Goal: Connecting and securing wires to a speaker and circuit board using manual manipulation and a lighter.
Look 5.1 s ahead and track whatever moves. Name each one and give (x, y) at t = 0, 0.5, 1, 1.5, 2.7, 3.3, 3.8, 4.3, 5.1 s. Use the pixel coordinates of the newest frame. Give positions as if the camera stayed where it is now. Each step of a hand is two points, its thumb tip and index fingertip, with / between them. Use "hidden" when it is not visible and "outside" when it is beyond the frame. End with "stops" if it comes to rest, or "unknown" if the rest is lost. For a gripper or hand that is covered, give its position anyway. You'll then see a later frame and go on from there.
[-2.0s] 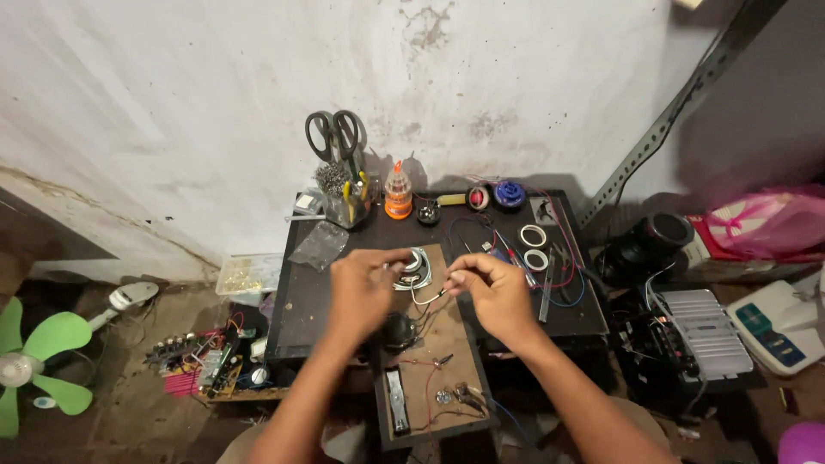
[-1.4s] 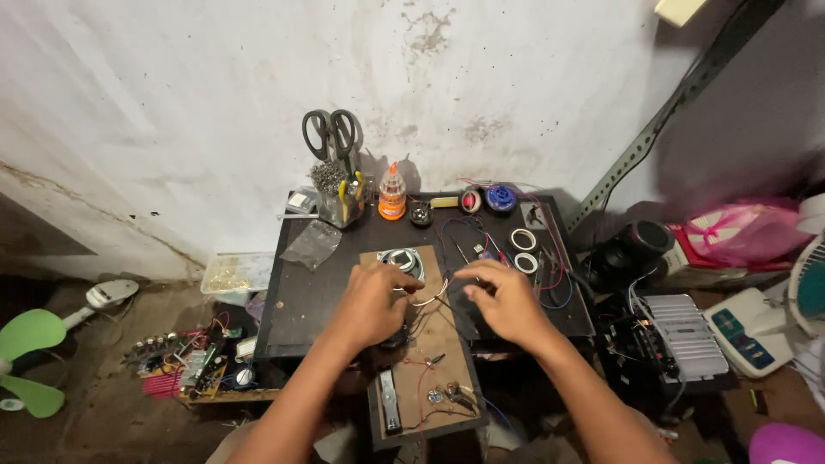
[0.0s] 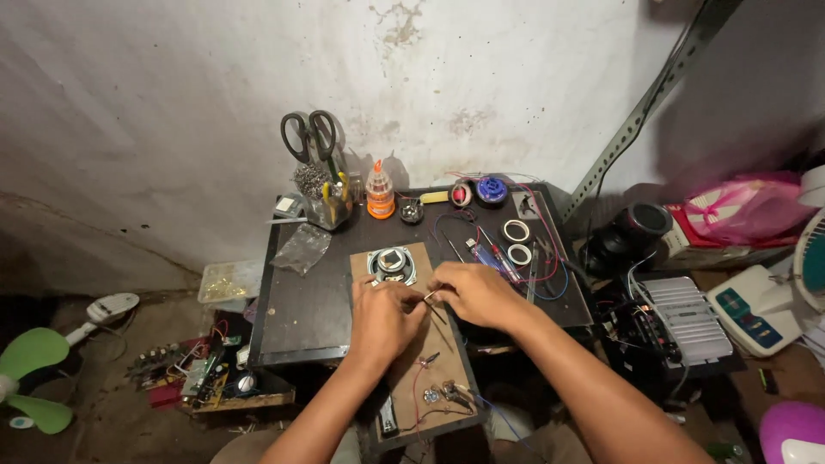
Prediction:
small black-handled scissors: hidden hidden hidden hidden hidden (580, 272) (601, 257) (605, 258) (525, 260)
long red and blue wire: (507, 268) (505, 268) (504, 272) (498, 274) (455, 233) stops
left hand: (421, 306)/(423, 300) (422, 306)/(423, 298) (425, 306)/(422, 304) (423, 306)/(420, 301) (410, 292)/(407, 292) (411, 290)/(405, 296) (410, 288)/(404, 296) (408, 289)/(403, 300) (406, 288)/(400, 291)
right hand: (441, 298)/(440, 295) (433, 303)/(436, 305) (426, 301)/(433, 301) (427, 301)/(431, 302) (549, 297)/(580, 267) (570, 266)/(578, 265) (614, 253)/(602, 260) (612, 244)/(607, 252) (531, 252)/(529, 246)

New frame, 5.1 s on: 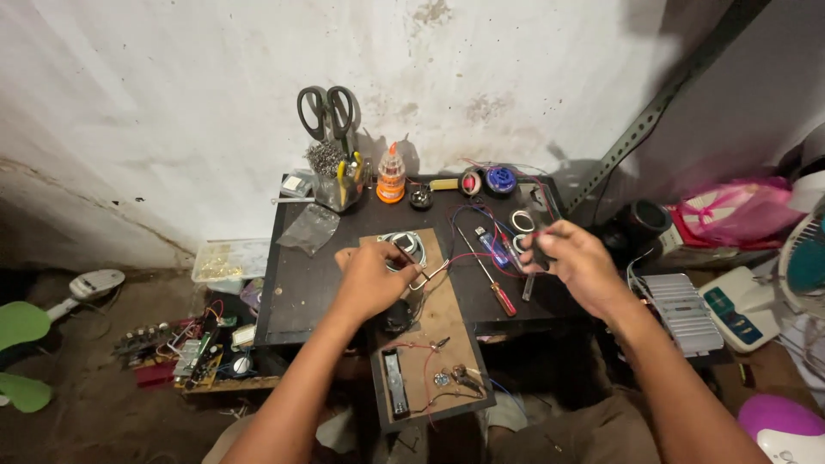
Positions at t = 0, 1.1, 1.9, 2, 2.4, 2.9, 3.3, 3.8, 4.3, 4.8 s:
small black-handled scissors: (538, 247) (455, 277) (451, 286) stops
left hand: (416, 271)/(409, 273) (421, 275)/(417, 274) (423, 276)/(420, 276) (425, 278)/(423, 281) (427, 277)/(424, 283) (421, 282)/(414, 285) (424, 282)/(417, 286) (430, 282)/(423, 284) (433, 276)/(431, 281) (426, 300)/(420, 245)
right hand: (545, 239)/(542, 233) (465, 291)/(452, 270) (455, 292)/(463, 282) (456, 293)/(463, 283) (454, 292)/(461, 284) (459, 296)/(456, 276) (462, 293)/(456, 274) (458, 294)/(455, 277) (454, 302)/(455, 295) (453, 302)/(461, 309)

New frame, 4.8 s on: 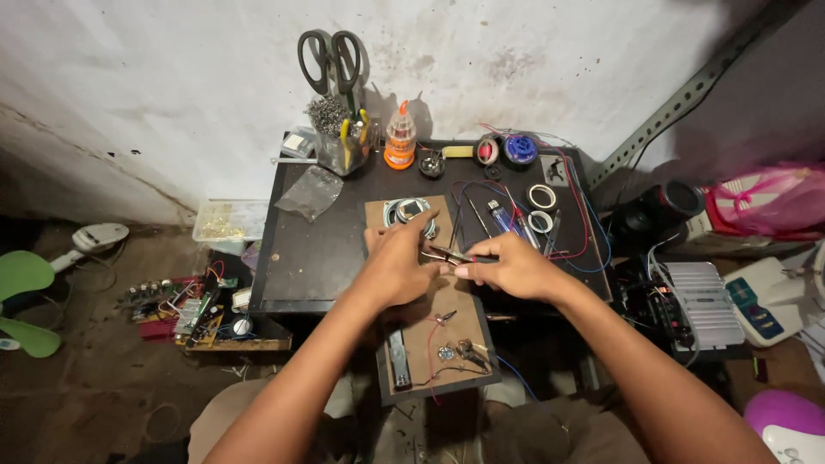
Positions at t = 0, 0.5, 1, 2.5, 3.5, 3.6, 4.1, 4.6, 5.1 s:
small black-handled scissors: (464, 259) (466, 256) (468, 257) (456, 243) (461, 243) (476, 239) (581, 254) (578, 268) (572, 269)
short white speaker wire: (434, 256) (435, 255) (435, 255) (435, 253) (432, 255) (432, 255) (432, 255) (450, 256) (451, 257)
left hand: (436, 273)/(433, 214) (441, 267)/(432, 219) (441, 267)/(426, 217) (433, 240)/(432, 241) (354, 237)/(360, 234) (338, 250)/(341, 247) (332, 332)/(332, 331) (431, 260)/(432, 252) (437, 264)/(437, 258)
right hand: (464, 275)/(473, 283) (466, 275)/(466, 279) (467, 275)/(461, 263) (444, 255)/(448, 244) (455, 267)/(456, 246) (464, 256)/(468, 238) (583, 270)/(579, 270) (574, 281)/(584, 267) (572, 279)/(584, 272)

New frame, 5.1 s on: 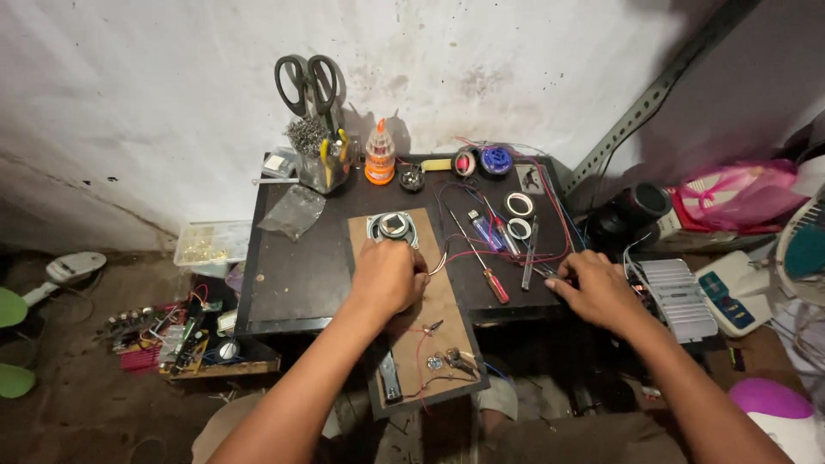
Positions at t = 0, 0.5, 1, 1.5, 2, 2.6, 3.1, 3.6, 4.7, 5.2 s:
long red and blue wire: (495, 256) (495, 256) (525, 235) (516, 235) (504, 236) (489, 243) (479, 248) (484, 248) (502, 244) (501, 244)
short white speaker wire: (436, 269) (435, 269) (423, 279) (425, 275) (421, 278) (413, 274) (417, 277) (426, 276) stops
left hand: (422, 277)/(422, 272) (420, 276)/(419, 271) (412, 270)/(418, 262) (409, 276)/(410, 275) (410, 275)/(408, 275) (383, 257)/(385, 254) (407, 274)/(406, 271) (418, 276)/(417, 275) (417, 278)/(420, 278) (416, 279)/(420, 281)
right hand: (555, 284)/(566, 277) (463, 281)/(462, 273) (435, 280)/(438, 278) (433, 282)/(436, 276) (432, 281)/(434, 277) (432, 282)/(432, 275) (432, 279)/(434, 275) (436, 281)/(437, 274) (431, 274)/(432, 270) (432, 275)/(429, 268)

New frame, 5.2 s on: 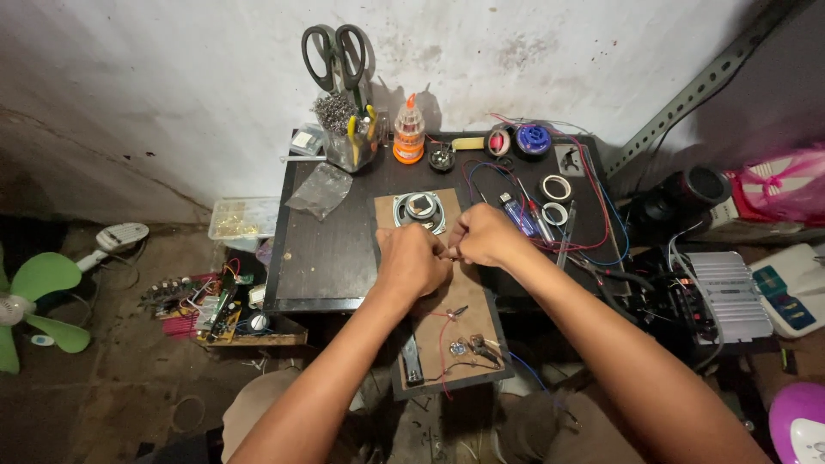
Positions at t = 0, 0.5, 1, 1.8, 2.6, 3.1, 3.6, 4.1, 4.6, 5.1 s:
long red and blue wire: (534, 229) (535, 228) (523, 195) (526, 234) (531, 235) stops
left hand: (440, 261)/(445, 263) (435, 247)/(439, 244) (372, 220)/(376, 211) (404, 253)/(405, 247) (431, 257)/(433, 256) (433, 261)/(436, 263) (432, 258)/(434, 263) (433, 261)/(435, 267) (427, 257)/(429, 268) (435, 258)/(435, 264)
right hand: (458, 257)/(454, 250) (452, 255)/(450, 248) (470, 245)/(466, 234) (449, 260)/(449, 257) (454, 260)/(454, 255) (450, 250)/(447, 252) (461, 261)/(460, 257) (458, 262)/(460, 256) (459, 254)/(463, 254) (465, 251)/(466, 254)

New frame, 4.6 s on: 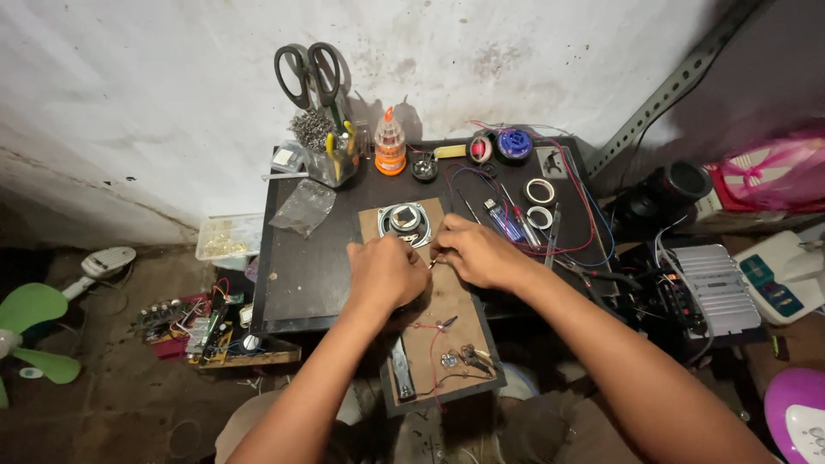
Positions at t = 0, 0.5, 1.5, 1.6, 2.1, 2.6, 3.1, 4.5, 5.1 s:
long red and blue wire: (518, 238) (520, 236) (495, 193) (487, 185) (471, 202) (495, 186) (505, 196) (512, 226) (472, 222)
short white speaker wire: (432, 264) (435, 258) (442, 254) stops
right hand: (445, 261)/(449, 261) (451, 257)/(451, 260) (466, 233)/(463, 229) (467, 226)/(464, 222) (477, 182)/(479, 178) (514, 175)/(509, 171) (536, 172)/(527, 164) (551, 246)/(565, 243) (456, 181)/(472, 176)

